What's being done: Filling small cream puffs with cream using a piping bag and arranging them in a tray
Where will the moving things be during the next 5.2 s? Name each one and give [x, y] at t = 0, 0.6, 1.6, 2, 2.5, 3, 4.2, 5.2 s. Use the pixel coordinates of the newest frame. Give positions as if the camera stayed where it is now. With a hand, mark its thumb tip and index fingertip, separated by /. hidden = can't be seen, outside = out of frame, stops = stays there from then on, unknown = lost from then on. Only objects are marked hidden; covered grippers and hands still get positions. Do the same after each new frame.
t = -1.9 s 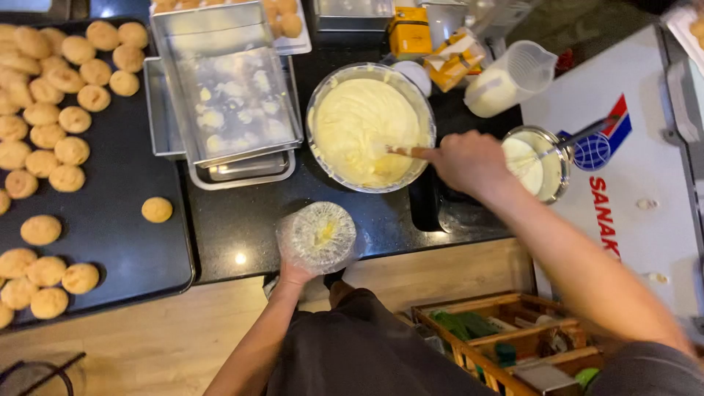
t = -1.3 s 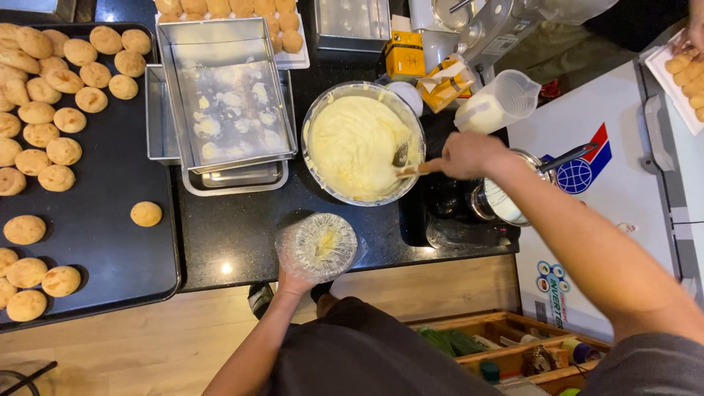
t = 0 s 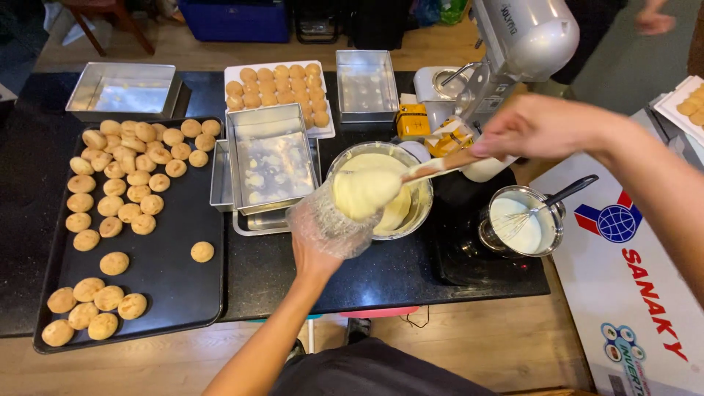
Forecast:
wooden-handled spatula: [431, 168] hidden [416, 183] [400, 223] [409, 212] [444, 162] [420, 214] [450, 172]
clear plastic piping bag: [341, 215] [326, 246] [312, 262] [311, 261] [308, 232] [346, 192] [299, 249] [334, 202]
clear glass cup: [336, 222] [324, 252] [307, 266] [307, 265] [305, 237] [342, 198] [294, 253] [329, 209]
left hand: [360, 228]/[322, 192] [356, 258]/[307, 220] [335, 278]/[292, 246] [336, 275]/[291, 245] [330, 250]/[289, 213] [371, 210]/[328, 173] [325, 261]/[275, 228] [356, 223]/[309, 186]
right hand: [472, 150]/[493, 160] [356, 228]/[372, 211] [426, 179]/[451, 172] [420, 221]/[438, 233] [443, 226]/[450, 248] [504, 153]/[521, 169] [426, 210]/[452, 203] [511, 187]/[507, 197]

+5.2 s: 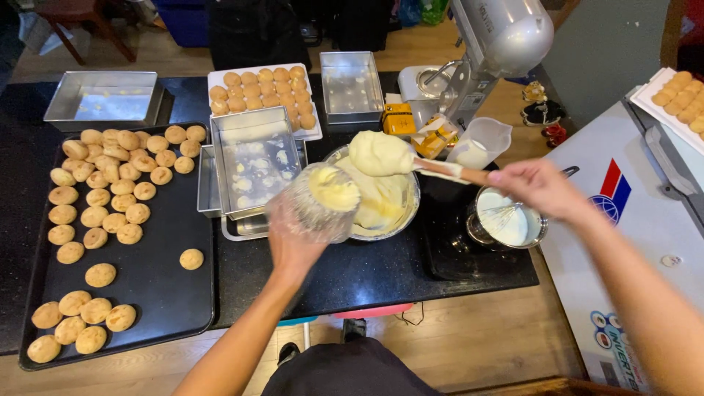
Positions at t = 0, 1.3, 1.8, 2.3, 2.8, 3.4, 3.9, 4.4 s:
wooden-handled spatula: [435, 168] [431, 164] [387, 223] [406, 203] [384, 194] [419, 173] [401, 216] [406, 217]
clear plastic piping bag: [321, 202] [304, 243] [285, 246] [300, 227] [333, 243] [301, 261] [338, 280] [338, 283]
clear glass cup: [316, 209] [303, 244] [285, 242] [297, 225] [330, 242] [295, 260] [336, 279] [341, 265]
left hand: [344, 222]/[296, 187] [329, 251]/[275, 227] [311, 253]/[274, 227] [321, 240]/[288, 210] [357, 251]/[330, 215] [327, 271]/[281, 239] [344, 297]/[325, 257] [287, 292]/[303, 285]
right hand: [494, 181]/[491, 191] [468, 161]/[497, 153] [400, 225]/[423, 237] [446, 218]/[452, 237] [412, 191]/[434, 174] [457, 172]/[483, 156] [450, 218]/[441, 229] [390, 281]/[369, 278]

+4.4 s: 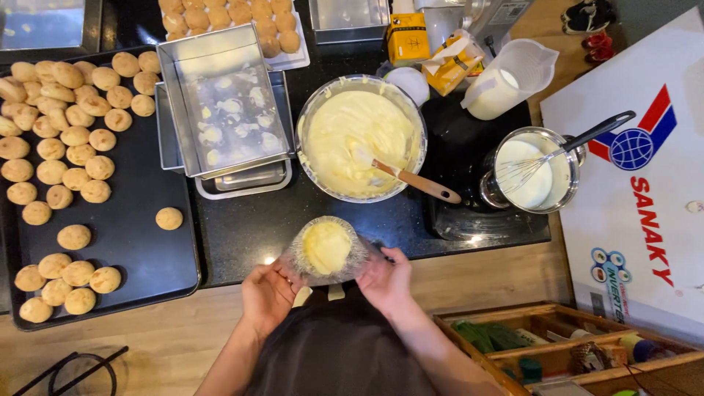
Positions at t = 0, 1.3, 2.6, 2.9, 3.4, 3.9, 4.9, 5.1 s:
clear plastic piping bag: [328, 251] [326, 229] [411, 93] [412, 102] [428, 120] [437, 127] [460, 134] [466, 135]
left hand: [271, 264]/[288, 256] [313, 248]/[301, 226] [389, 148]/[377, 79] [399, 125]/[405, 90] [419, 135]/[424, 86] [399, 148]/[405, 78] [294, 191]/[302, 196] [205, 206]/[208, 213]
right hand: [385, 248]/[362, 242] [345, 244]/[348, 215] [459, 45]/[417, 33] [448, 65]/[411, 53] [473, 91]/[438, 74] [506, 99]/[471, 120] [526, 123]/[507, 140] [520, 126]/[515, 132]

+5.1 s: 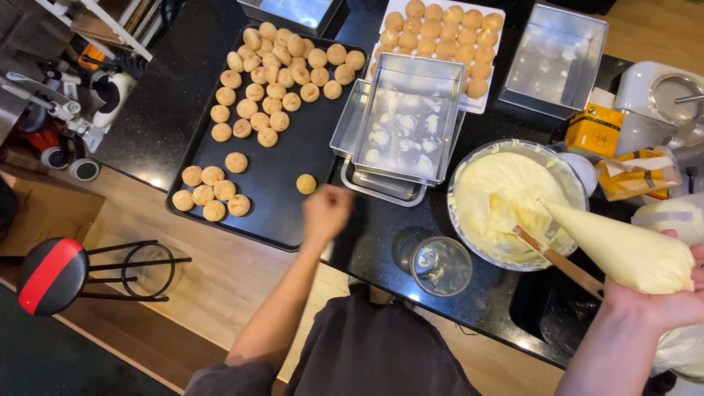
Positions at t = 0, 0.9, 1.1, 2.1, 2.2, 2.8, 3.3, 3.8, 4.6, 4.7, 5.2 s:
clear plastic piping bag: [629, 249] [607, 250] [604, 245] [599, 240] [598, 240] [595, 240] [594, 244] [593, 250] [645, 296] [647, 301] [662, 311]
small golden cream puff: [306, 184] [350, 168] [432, 167] [513, 185] [511, 186] [506, 188] [504, 193] [500, 194] [497, 227] [496, 236] [490, 248]
left hand: [346, 190]/[343, 196] [350, 169]/[345, 168] [430, 170]/[428, 159] [523, 201]/[528, 173] [522, 201]/[526, 173] [518, 204]/[521, 177] [519, 210]/[522, 182] [518, 213]/[520, 184] [525, 248]/[533, 225] [524, 259]/[535, 238] [514, 275]/[525, 256]
right hand: outside/[699, 273] [693, 287]/[668, 284] [689, 281]/[667, 280] [696, 263]/[673, 273] [697, 257]/[670, 276] [691, 255]/[668, 276] [688, 254]/[668, 280] [687, 261]/[667, 286] outside outside outside

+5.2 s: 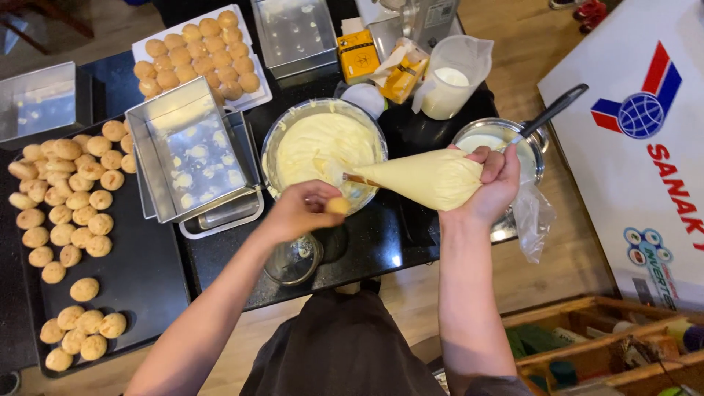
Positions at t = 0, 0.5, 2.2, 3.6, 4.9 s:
clear plastic piping bag: [429, 178] [416, 172] [392, 152] [370, 163] [397, 175]
small golden cream puff: [338, 206] [225, 154] [139, 62] [139, 62] hidden
small golden cream puff: [112, 326] [112, 326] [100, 314] [278, 165] [301, 175]
left hand: [336, 223]/[337, 201] [217, 162]/[210, 147] [100, 309]/[90, 310] [275, 180]/[268, 151] [301, 185]/[298, 166]
right hand: [517, 148]/[493, 180] [497, 140]/[476, 170] [441, 131]/[423, 148] [419, 107]/[421, 147] [463, 129]/[454, 164]

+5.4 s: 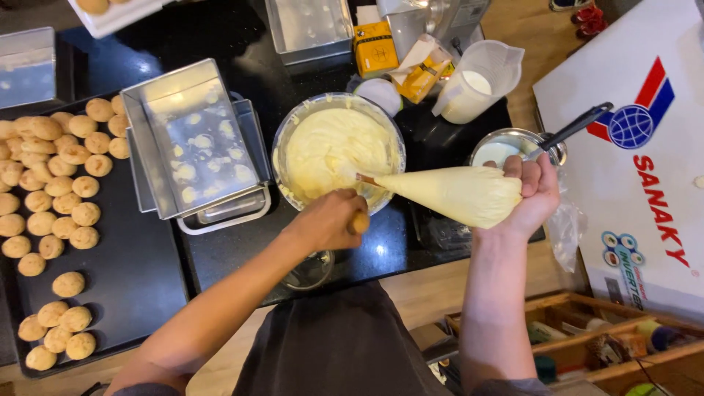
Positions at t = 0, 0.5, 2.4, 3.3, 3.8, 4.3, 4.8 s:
clear plastic piping bag: [462, 195] [464, 182] [459, 163] [409, 180] [407, 181] [405, 182] [402, 186]
small golden cream puff: [359, 221] [200, 98] [214, 103] stops
small golden cream puff: [68, 284] [68, 284] [75, 254] [297, 182] [304, 182] [305, 184] [307, 186]
left hand: [354, 238]/[359, 213] [212, 100]/[189, 96] [66, 255]/[62, 258] [297, 204]/[287, 161] [304, 203]/[296, 161] [306, 204]/[299, 165] [309, 205]/[302, 167]
right hand: [547, 159]/[531, 196] [543, 144]/[531, 183] [512, 142]/[498, 144] [489, 132]/[471, 176] [477, 120]/[470, 165] [470, 126]/[464, 169] [465, 127]/[463, 168]

